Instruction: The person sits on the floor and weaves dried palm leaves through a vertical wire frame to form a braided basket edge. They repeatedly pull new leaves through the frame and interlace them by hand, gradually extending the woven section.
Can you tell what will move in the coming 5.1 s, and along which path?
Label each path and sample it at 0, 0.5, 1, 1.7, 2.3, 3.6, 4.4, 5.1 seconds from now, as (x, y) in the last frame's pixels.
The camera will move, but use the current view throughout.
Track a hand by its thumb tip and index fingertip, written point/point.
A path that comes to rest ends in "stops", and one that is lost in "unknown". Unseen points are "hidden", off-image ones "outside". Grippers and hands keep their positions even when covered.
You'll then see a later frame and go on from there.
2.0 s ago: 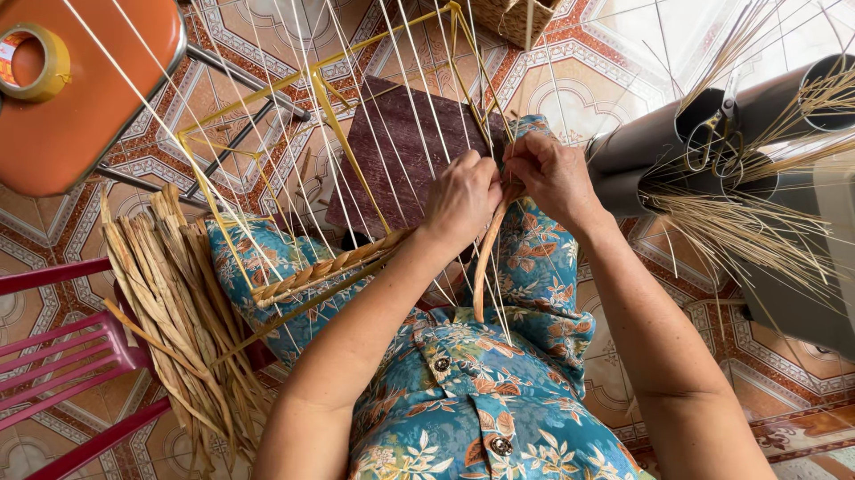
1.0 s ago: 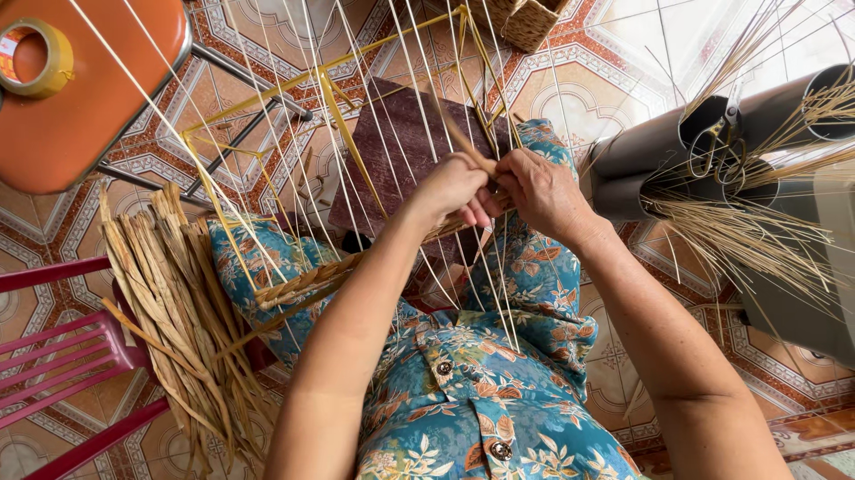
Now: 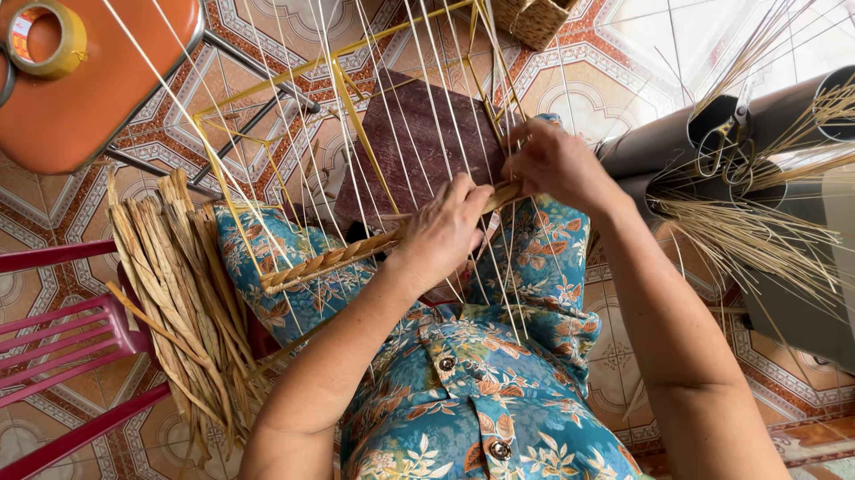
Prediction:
short tan dried leaf strand: (407, 217) (431, 220) (454, 223) (480, 206) (450, 151) (439, 225) (459, 218) hidden
thin olive-brown dried leaf strand: (291, 347) (351, 114) (378, 140) (323, 220) (317, 233) (274, 202) (353, 195) (283, 300)
left hand: (484, 214)/(484, 183) (489, 177)/(472, 176) (434, 149)/(472, 148) (479, 242)/(457, 194) (468, 187)/(464, 192) (430, 187)/(416, 176) (439, 201)/(413, 159) (437, 210)/(433, 203)
right hand: (519, 155)/(514, 144) (494, 173)/(499, 168) (494, 181)/(495, 176) (495, 168)/(499, 161) (486, 187)/(491, 183) (465, 200)/(466, 189) (467, 197)/(464, 195) (456, 206)/(446, 192)

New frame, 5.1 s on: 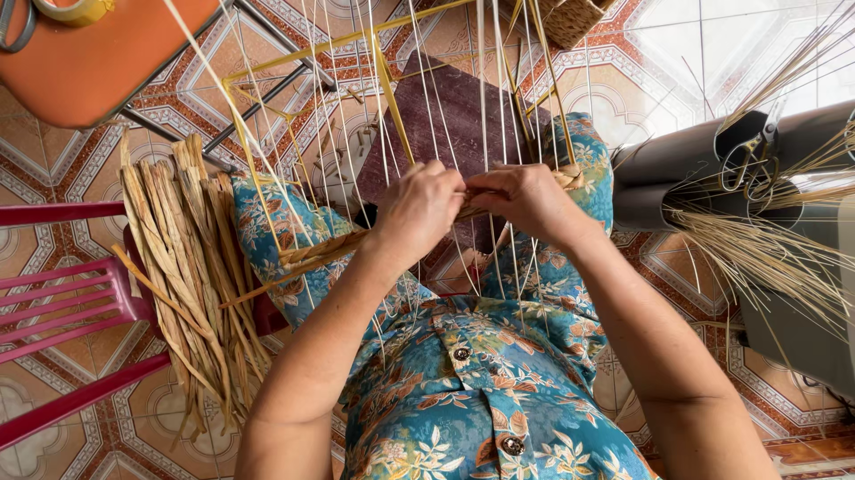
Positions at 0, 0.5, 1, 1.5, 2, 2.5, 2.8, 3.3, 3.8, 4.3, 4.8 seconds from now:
yellow wire basket frame with white spokes and braided edge: (398, 123) (397, 115) (408, 117) (407, 126) (410, 126) (399, 158) (399, 158) (399, 158) (399, 158) (419, 144) (429, 132)
thin olive-brown dried leaf strand: (314, 267) (322, 237) (294, 291) (319, 293) (304, 306) outside outside outside outside outside (289, 411)
long wide golden dried leaf strand: hidden hidden hidden hidden (145, 275) (315, 231) (349, 316) (451, 354) (391, 343) (280, 311) (330, 333)
left hand: (457, 197)/(453, 190) (472, 165)/(467, 178) (456, 197)/(443, 198) (255, 229)/(249, 216) (185, 278)/(182, 278) (250, 304)/(274, 301) (305, 321)/(346, 318) (455, 385)/(417, 387) (327, 375)/(338, 360) (420, 299)/(418, 253) (469, 239)/(471, 227)
right hand: (479, 194)/(470, 179) (484, 177)/(482, 173) (475, 187)/(472, 180) (508, 180)/(501, 159) (513, 206)/(502, 199) (379, 257)/(340, 235) (389, 341)/(373, 336) (466, 351)/(488, 355) (501, 323)/(482, 299) (445, 288)/(436, 274) (500, 189)/(503, 173)

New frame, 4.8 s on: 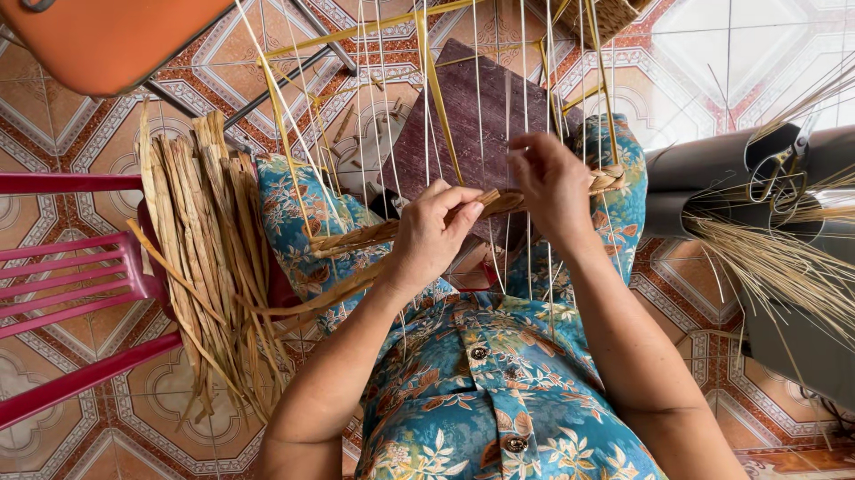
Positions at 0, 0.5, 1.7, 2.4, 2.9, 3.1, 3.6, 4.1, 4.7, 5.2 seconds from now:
thin olive-brown dried leaf strand: (335, 312) (364, 287) (305, 244) (421, 70) (321, 221) (333, 217) (316, 216) (377, 225) (433, 233) (413, 285)
long wide golden dried leaf strand: (341, 291) (341, 288) (322, 266) (326, 271) (444, 229) (360, 282) (317, 203) (359, 117) (499, 56) (454, 142)
left hand: (481, 205)/(483, 194) (500, 197)/(494, 192) (462, 205)/(465, 197) (478, 159)/(478, 170) (443, 209)/(432, 202) (462, 211)/(455, 193) (445, 181)/(427, 168) (453, 205)/(445, 183) (444, 156)/(436, 152) (401, 247)/(407, 243)
right hand: (511, 160)/(516, 145) (530, 191)/(534, 192) (505, 169)/(504, 153) (488, 174)/(490, 170) (479, 182)/(482, 176) (486, 169)/(486, 159) (461, 192)/(458, 180) (477, 179)/(487, 153) (460, 180)/(458, 182) (600, 139)/(606, 116)

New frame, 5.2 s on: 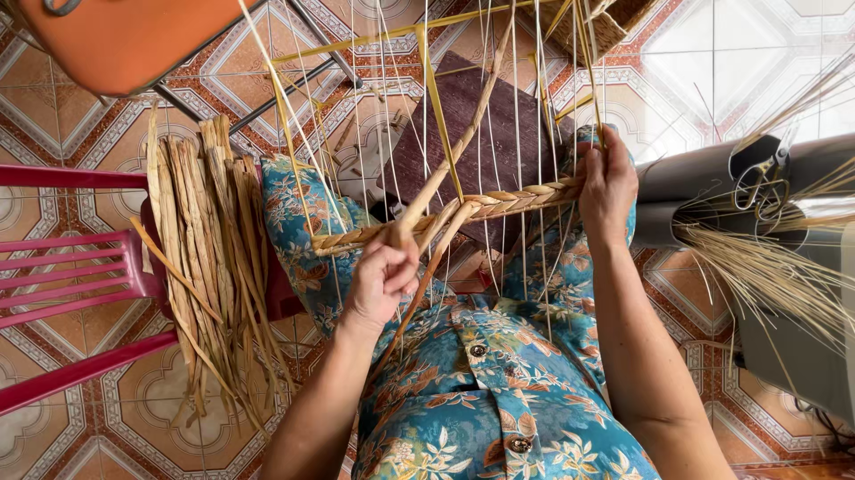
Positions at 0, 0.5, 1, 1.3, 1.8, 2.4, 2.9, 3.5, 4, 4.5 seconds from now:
yellow wire basket frame with white spokes and braided edge: (440, 117) (452, 126) (473, 141) (464, 143) (474, 152) (475, 121) (474, 129) (478, 122) stops
thin olive-brown dried leaf strand: (425, 280) (425, 280) (425, 280) (425, 280) (425, 280) (425, 280) (425, 280) (425, 280) (440, 266) (308, 222)
long wide golden dried leaf strand: (457, 149) (424, 201) (299, 249) (299, 249) (299, 249) (299, 249) (299, 249) (299, 249) (312, 253) (293, 246)
left hand: (405, 245)/(412, 241) (392, 272)/(394, 269) (191, 299)/(221, 281) (327, 283)/(319, 261) (342, 266)/(339, 259) (340, 246)/(337, 235) (337, 250)/(327, 252) (338, 239)/(330, 230) (440, 292)/(431, 244) (426, 226)/(426, 215)
right hand: (597, 148)/(603, 126) (610, 172)/(606, 158) (645, 184)/(626, 179) (633, 191)/(621, 177) (630, 206)/(625, 193) (626, 189)/(628, 181) (617, 201)/(628, 198) (619, 197)/(631, 188) (493, 205)/(495, 192) (475, 218)/(473, 191)

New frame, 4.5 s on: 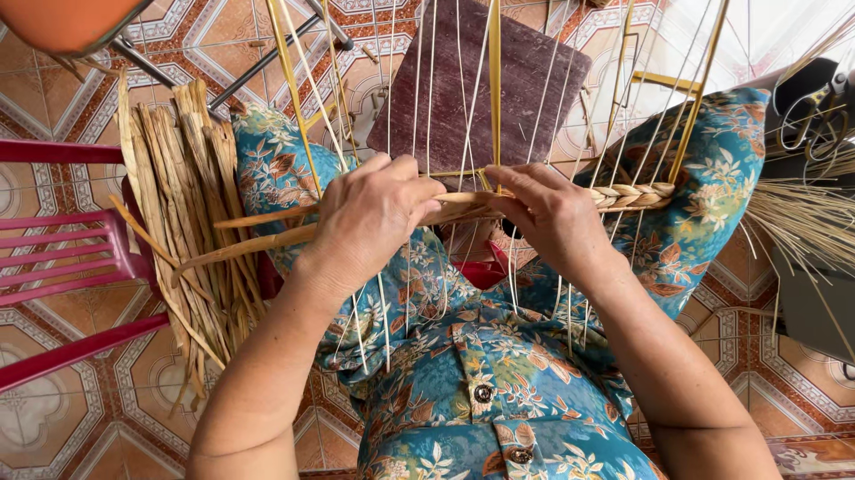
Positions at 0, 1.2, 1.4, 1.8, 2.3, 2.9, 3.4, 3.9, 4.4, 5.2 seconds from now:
yellow wire basket frame with white spokes and braided edge: (496, 87) (498, 92) (500, 92) (498, 94) (497, 95) (493, 95) stops
thin olive-brown dried leaf strand: (301, 212) (361, 198) (339, 219) (330, 229) (334, 216) (316, 310) (330, 231) (345, 147) (391, 165) (417, 219)
long wide golden dried leaf strand: (287, 237) (330, 302) (443, 239) (393, 196) (325, 137) (288, 245) (334, 296) (300, 283) (297, 270) (292, 251)
left hand: (435, 216)/(435, 202) (440, 218)/(436, 181) (425, 227)/(427, 203) (438, 220)/(443, 204) (452, 194)/(466, 172) (419, 221)/(383, 173) (417, 236)/(425, 206) (429, 200)/(416, 197) (423, 228)/(424, 221) (379, 235)/(389, 213)
right hand: (493, 205)/(491, 173) (483, 204)/(477, 198) (488, 186)/(495, 180) (479, 213)/(475, 186) (466, 195)/(470, 184) (454, 201)/(444, 194) (459, 173)/(464, 166) (434, 198)/(439, 189) (424, 199)/(428, 192) (424, 208)/(422, 195)

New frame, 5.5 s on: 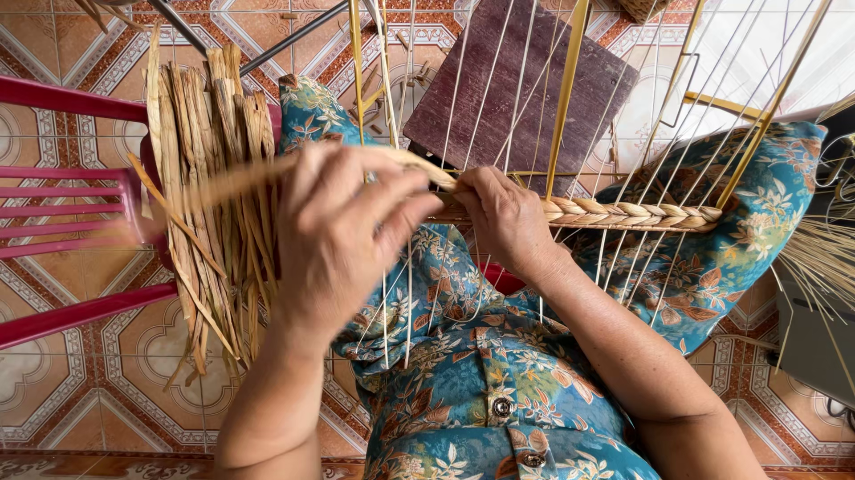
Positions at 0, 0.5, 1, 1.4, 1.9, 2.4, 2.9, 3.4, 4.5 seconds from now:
thin olive-brown dried leaf strand: (443, 211) (426, 213) (415, 236) (413, 191) (410, 135) (367, 157) (399, 213) hidden hidden
long wide golden dried leaf strand: (274, 167) (477, 71) (418, 214) (251, 249) (249, 256) (262, 324) (262, 328) (217, 267) (361, 84)
left hand: (429, 213)/(410, 192) (429, 151)/(446, 175) (410, 223)/(391, 216) (405, 213)/(418, 196) (435, 180)/(436, 181) (401, 212)/(401, 191) (395, 240)/(377, 204) (366, 224)/(366, 202) (399, 166)/(413, 183)
right hand: (458, 193)/(467, 187) (474, 185)/(474, 184) (455, 187)/(460, 183) (465, 182)/(468, 179) (450, 195)/(448, 183) (426, 193)/(426, 188) (430, 190)/(435, 184) (404, 217)/(403, 199) (428, 174)/(425, 177)

